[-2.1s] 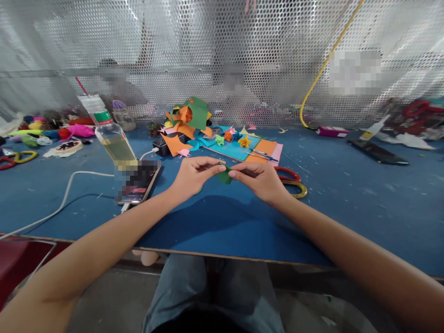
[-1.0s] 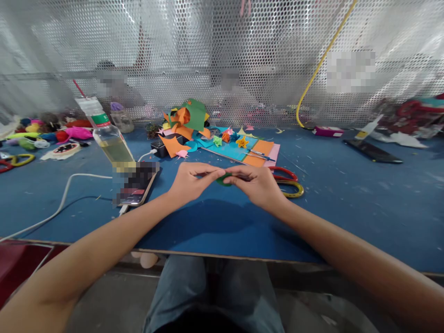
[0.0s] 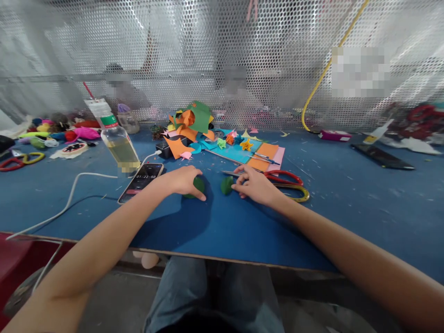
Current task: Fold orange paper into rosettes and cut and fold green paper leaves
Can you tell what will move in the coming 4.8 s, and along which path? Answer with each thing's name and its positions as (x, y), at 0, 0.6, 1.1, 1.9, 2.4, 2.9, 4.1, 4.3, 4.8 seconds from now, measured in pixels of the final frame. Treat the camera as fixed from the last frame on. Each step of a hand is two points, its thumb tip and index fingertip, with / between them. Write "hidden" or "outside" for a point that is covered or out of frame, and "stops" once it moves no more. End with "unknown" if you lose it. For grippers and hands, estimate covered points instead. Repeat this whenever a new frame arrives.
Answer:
green paper circle folded into a leaf: (197, 186) (188, 186) (177, 177) (214, 177) (228, 169) (228, 171) (230, 170) (230, 171) (233, 169)
left hand: (207, 198)/(204, 175) (190, 191)/(188, 179) (190, 177)/(185, 173) (222, 159)/(219, 164) (230, 176)/(231, 165) (229, 176)/(231, 169) unknown
right hand: (232, 184)/(234, 174) (235, 178)/(233, 172) (233, 178)/(231, 173) (226, 185)/(219, 173) (233, 171)/(238, 164) (232, 174)/(235, 165) (235, 169)/(233, 158) (236, 167)/(233, 155) (244, 163)/(237, 156)

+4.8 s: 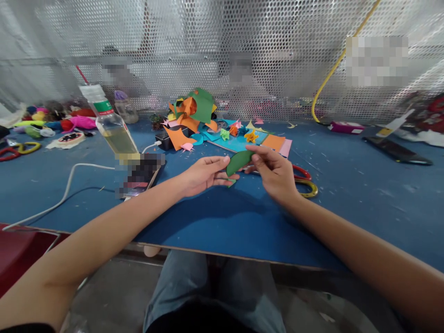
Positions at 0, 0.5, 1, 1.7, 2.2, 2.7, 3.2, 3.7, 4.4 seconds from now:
green paper circle folded into a leaf: (239, 162) (238, 161) (234, 169) (229, 167) (229, 163) (234, 161) (235, 163) (236, 163) (233, 166)
left hand: (231, 157)/(235, 164) (228, 154)/(237, 163) (232, 161)/(243, 167) (231, 164)/(234, 167) (231, 159)/(235, 162) (234, 167)/(234, 160) (234, 166)/(235, 164) (231, 164)/(233, 167) (232, 171)/(233, 166)
right hand: (251, 155)/(244, 148) (251, 159)/(247, 146) (248, 166)/(245, 165) (243, 173)/(237, 174) (234, 175)/(233, 172) (235, 167)/(245, 164) (236, 165)/(241, 154) (235, 167)/(238, 157) (235, 168)/(237, 158)

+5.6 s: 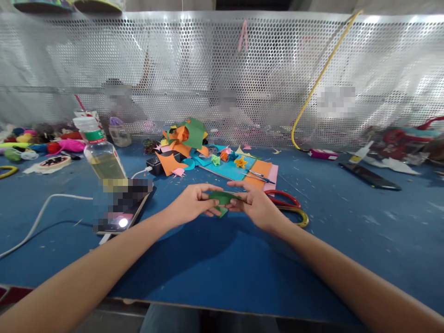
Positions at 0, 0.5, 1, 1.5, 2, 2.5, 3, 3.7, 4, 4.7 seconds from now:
green paper circle folded into a leaf: (223, 198) (220, 197) (220, 210) (226, 200) (230, 201) (228, 208) (225, 200) (224, 198) (255, 170) (231, 203)
left hand: (222, 203)/(225, 193) (221, 200)/(222, 198) (223, 203)/(226, 193) (226, 197)/(224, 197) (230, 210)/(230, 203) (231, 219)/(227, 215) (228, 212)/(228, 191) (229, 209)/(227, 190) (222, 211)/(218, 203) (228, 202)/(227, 204)
right hand: (230, 201)/(227, 186) (228, 205)/(221, 191) (235, 209)/(226, 214) (228, 206)/(237, 205) (228, 203)/(231, 195) (226, 207)/(229, 205) (224, 206)/(231, 185) (225, 213)/(223, 203) (252, 176)/(254, 187) (230, 206)/(231, 204)

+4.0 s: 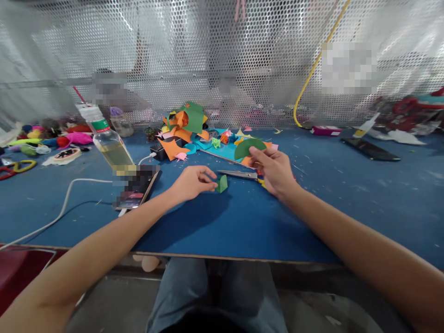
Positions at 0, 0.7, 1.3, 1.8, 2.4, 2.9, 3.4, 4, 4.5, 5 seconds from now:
green paper circle folded into a leaf: (248, 147) (227, 177) (220, 172) (218, 176) (221, 180) (221, 179) (221, 177) (220, 176) (224, 174) (222, 178)
left hand: (219, 185)/(215, 179) (224, 176)/(224, 179) (221, 172)/(215, 172) (217, 166)/(221, 169) (219, 174)/(227, 173) (222, 181)/(223, 157) (221, 169)/(224, 168) (219, 170)/(220, 170) (219, 171)/(221, 168) (221, 170)/(226, 172)
right hand: (245, 152)/(248, 163) (225, 178)/(227, 178) (227, 171)/(224, 168) (227, 176)/(222, 172) (226, 179)/(222, 174) (227, 178)/(223, 174) (230, 166)/(227, 171) (225, 174)/(219, 172) (232, 171)/(228, 168) (226, 177)/(223, 178)

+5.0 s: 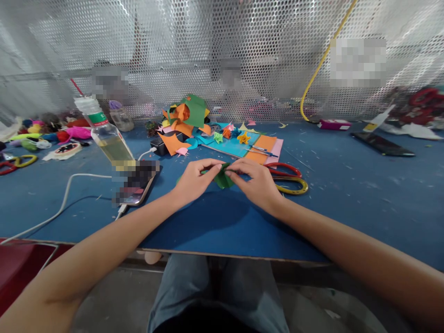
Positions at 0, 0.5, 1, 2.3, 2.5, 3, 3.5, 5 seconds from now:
left hand: (222, 165)/(228, 167) (224, 173)/(228, 169) (225, 167)/(221, 167) (224, 168)/(225, 162) (224, 167)/(225, 163) (222, 168)/(226, 169) (222, 167)/(224, 164) (222, 190)/(220, 175)
right hand: (228, 173)/(224, 173) (229, 169)/(226, 168) (225, 172)/(220, 171) (228, 172)/(224, 173) (228, 172)/(225, 173) (224, 176)/(224, 173) (226, 176)/(225, 171) (224, 180)/(222, 177)

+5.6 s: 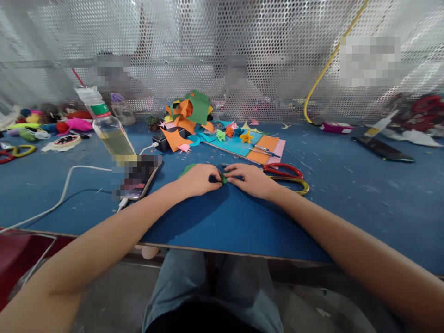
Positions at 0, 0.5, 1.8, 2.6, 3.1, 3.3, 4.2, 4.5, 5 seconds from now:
green paper circle folded into a leaf: (223, 178) (224, 178) (231, 173) (232, 174) (233, 176) (233, 176) hidden hidden hidden
green paper circle: (188, 169) (188, 169) (197, 171) (222, 171) (230, 166) (231, 166) (227, 169) (227, 166) (223, 160)
left hand: (221, 184)/(222, 185) (217, 184)/(220, 185) (198, 179)/(197, 162) (220, 163)/(221, 164) (229, 176)/(230, 167) (228, 175)/(228, 170) (228, 178)/(228, 168) (229, 178)/(230, 160) (229, 170)/(225, 153)
right hand: (229, 177)/(222, 179) (229, 178)/(223, 179) (230, 174)/(229, 172) (226, 184)/(218, 176) (230, 167)/(237, 158) (230, 167)/(234, 158) (226, 176)/(228, 161) (225, 173)/(232, 148) (229, 165)/(228, 168)

